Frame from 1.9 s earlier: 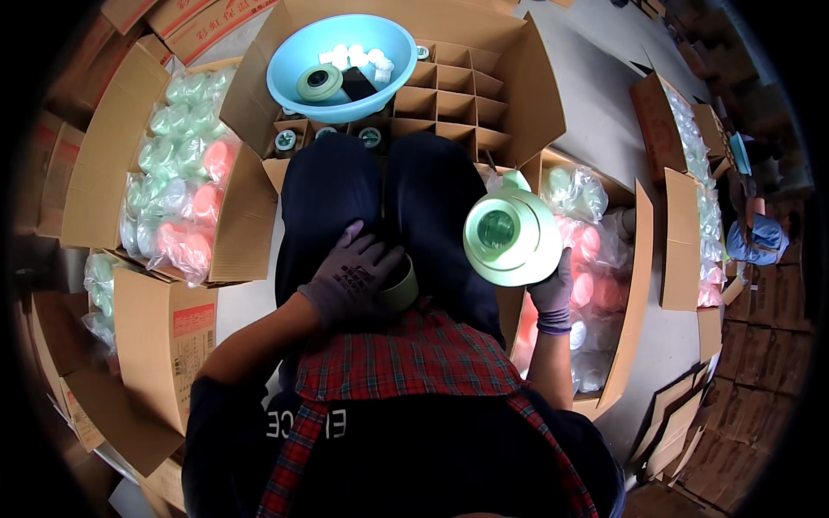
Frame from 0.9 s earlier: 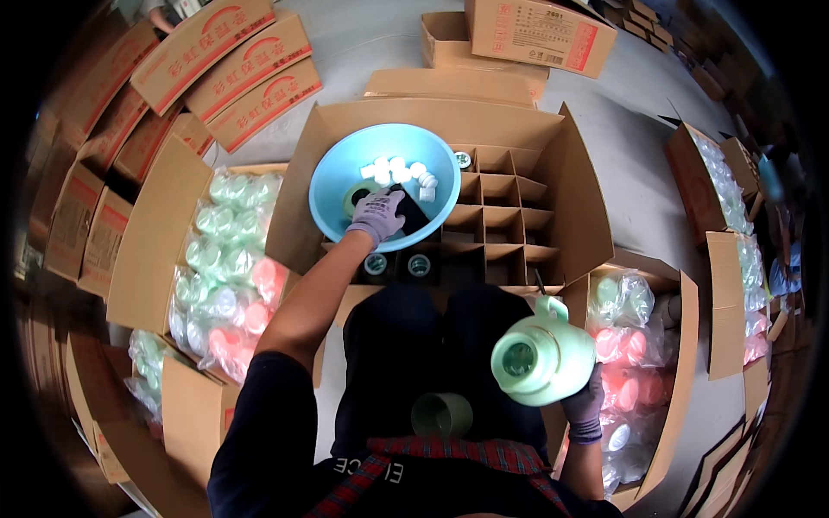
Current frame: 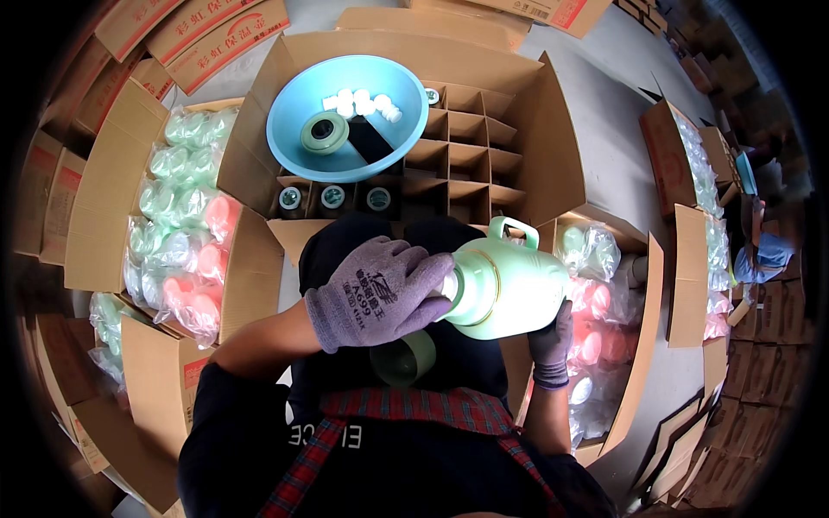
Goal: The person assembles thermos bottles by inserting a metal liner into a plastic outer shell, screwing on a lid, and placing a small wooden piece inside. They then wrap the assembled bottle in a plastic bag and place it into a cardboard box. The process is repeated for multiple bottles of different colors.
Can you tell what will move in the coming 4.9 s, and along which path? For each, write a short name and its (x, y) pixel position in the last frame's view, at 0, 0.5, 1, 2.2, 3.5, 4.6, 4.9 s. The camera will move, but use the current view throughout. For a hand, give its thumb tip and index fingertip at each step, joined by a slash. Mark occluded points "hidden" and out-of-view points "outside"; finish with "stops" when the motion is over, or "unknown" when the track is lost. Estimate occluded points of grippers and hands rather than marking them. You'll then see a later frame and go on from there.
green thermos body: (508, 285) (520, 289) (506, 329) (490, 322) (417, 282) (419, 308) (419, 308)
green cup cap: (403, 359) (405, 349) (394, 317) (407, 331) hidden hidden hidden
green threaded base lid: (324, 132) (324, 132) (324, 132) (324, 132) (341, 147) (420, 153) (413, 170)
left hand: (435, 305)/(455, 247) (406, 344)/(402, 281) (377, 310)/(365, 306) (383, 395)/(400, 400) (343, 158)/(319, 144) (412, 214)/(385, 182) (396, 223)/(380, 188)
right hand: (567, 302)/(544, 281) (577, 313)/(555, 297) (564, 367)/(554, 341) (564, 269)/(544, 275) (416, 276)/(421, 256) (429, 186)/(467, 120) (500, 177)/(490, 157)

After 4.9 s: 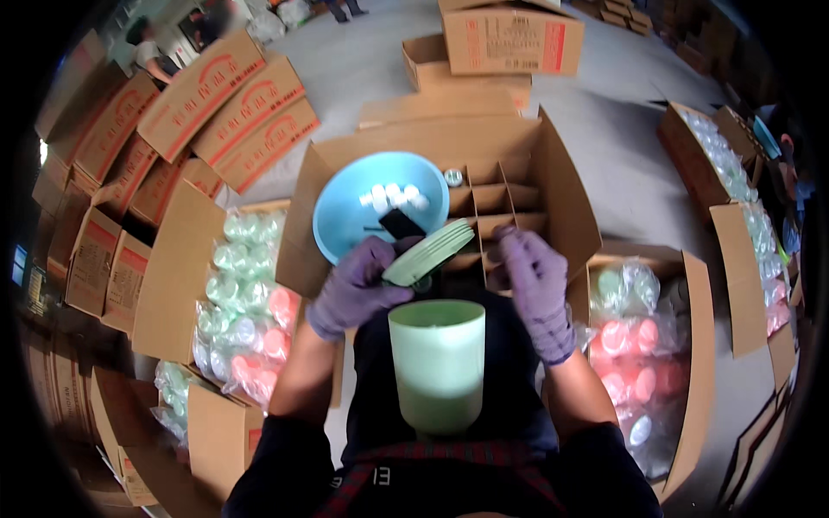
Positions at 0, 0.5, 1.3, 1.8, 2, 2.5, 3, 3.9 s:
green thermos body: (438, 365) (437, 368) (429, 365) (423, 359) (434, 375) (475, 429) (472, 439) (467, 426)
green threaded base lid: (429, 253) (435, 317) (434, 316) (429, 307) (430, 329) (518, 425) (513, 434) (508, 424)
left hand: (412, 301)/(394, 274) (394, 328)/(421, 305) (390, 306)/(408, 284) (389, 297)/(408, 276) (376, 289)/(400, 269) (455, 412)/(450, 391) (454, 427)/(462, 396) (449, 434)/(446, 397)
right hand: (495, 246)/(488, 229) (481, 311)/(453, 300) (465, 389)/(448, 315) (455, 380)/(439, 312) (461, 328)/(436, 317) (515, 439)/(534, 427) (522, 462)/(526, 434) (505, 438)/(517, 411)

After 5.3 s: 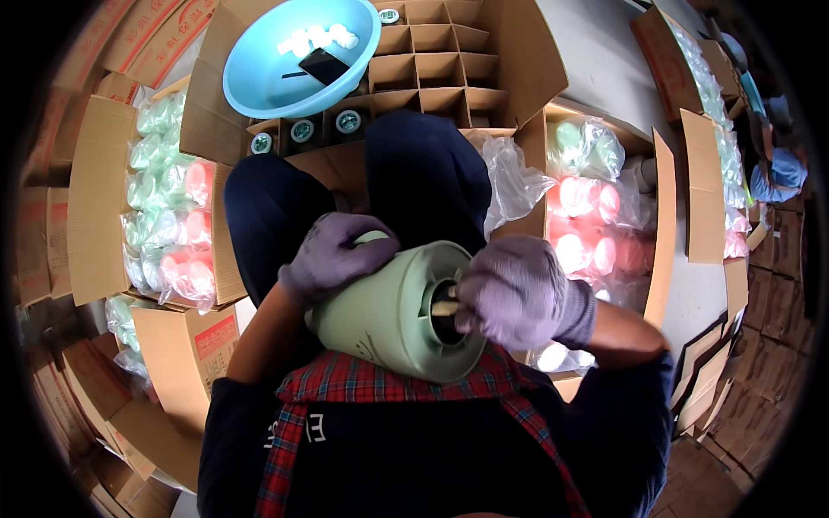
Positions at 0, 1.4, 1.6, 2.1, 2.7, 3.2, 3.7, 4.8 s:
green thermos body: (382, 315) (366, 259) (366, 259) (366, 259) (363, 263) (356, 246) (476, 263) (594, 161)
green cup cap: hidden (336, 153) (336, 153) (336, 153) (322, 184) hidden hidden hidden
clear plastic bag: (512, 181) (472, 63) (367, 16) (337, 66) (348, 175) (361, 214) (511, 210) (590, 162)
left hand: (393, 251)/(400, 248) (296, 212)/(274, 174) (317, 69)/(291, 26) (303, 86)/(304, 42) (324, 273)/(310, 249) (338, 243)/(328, 224) (382, 309)/(382, 274) (491, 212)/(499, 197)
right hand: (460, 318)/(464, 300) (493, 109)/(490, 97) (427, 75)/(425, 75) (433, 88)/(424, 84) (472, 229)/(460, 228) (465, 327)/(450, 315) (444, 261)/(417, 227) (611, 156)/(609, 155)

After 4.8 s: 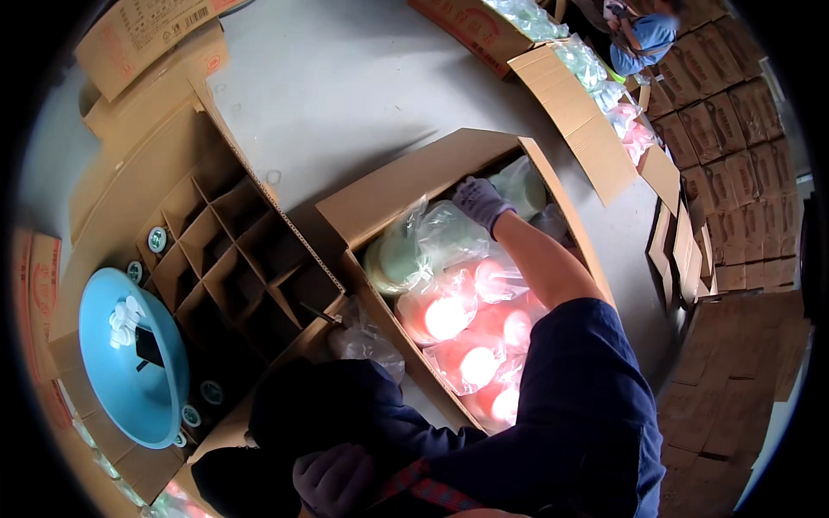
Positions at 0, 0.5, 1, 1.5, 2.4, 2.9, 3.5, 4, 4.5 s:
white thermos body: hidden hidden hidden hidden hidden (548, 161) (304, 504) outside (276, 513)
white threaded base lid: hidden hidden hidden hidden hidden hidden (251, 470) (227, 515) (143, 436)
left hand: (370, 467)/(365, 459) (404, 456)/(397, 454) (405, 467)/(397, 462) (399, 474)/(403, 467) (403, 477)/(400, 468) (403, 481)/(407, 473) (214, 487)/(211, 473) outside/(177, 500) (148, 462)/(136, 425)
right hand: (467, 199)/(465, 195) (570, 201)/(574, 188) (505, 198)/(507, 200) (554, 186)/(550, 192) (517, 196)/(526, 189) (576, 211)/(568, 204) (335, 516)/(304, 503) outside/(240, 478) (168, 456)/(126, 424)

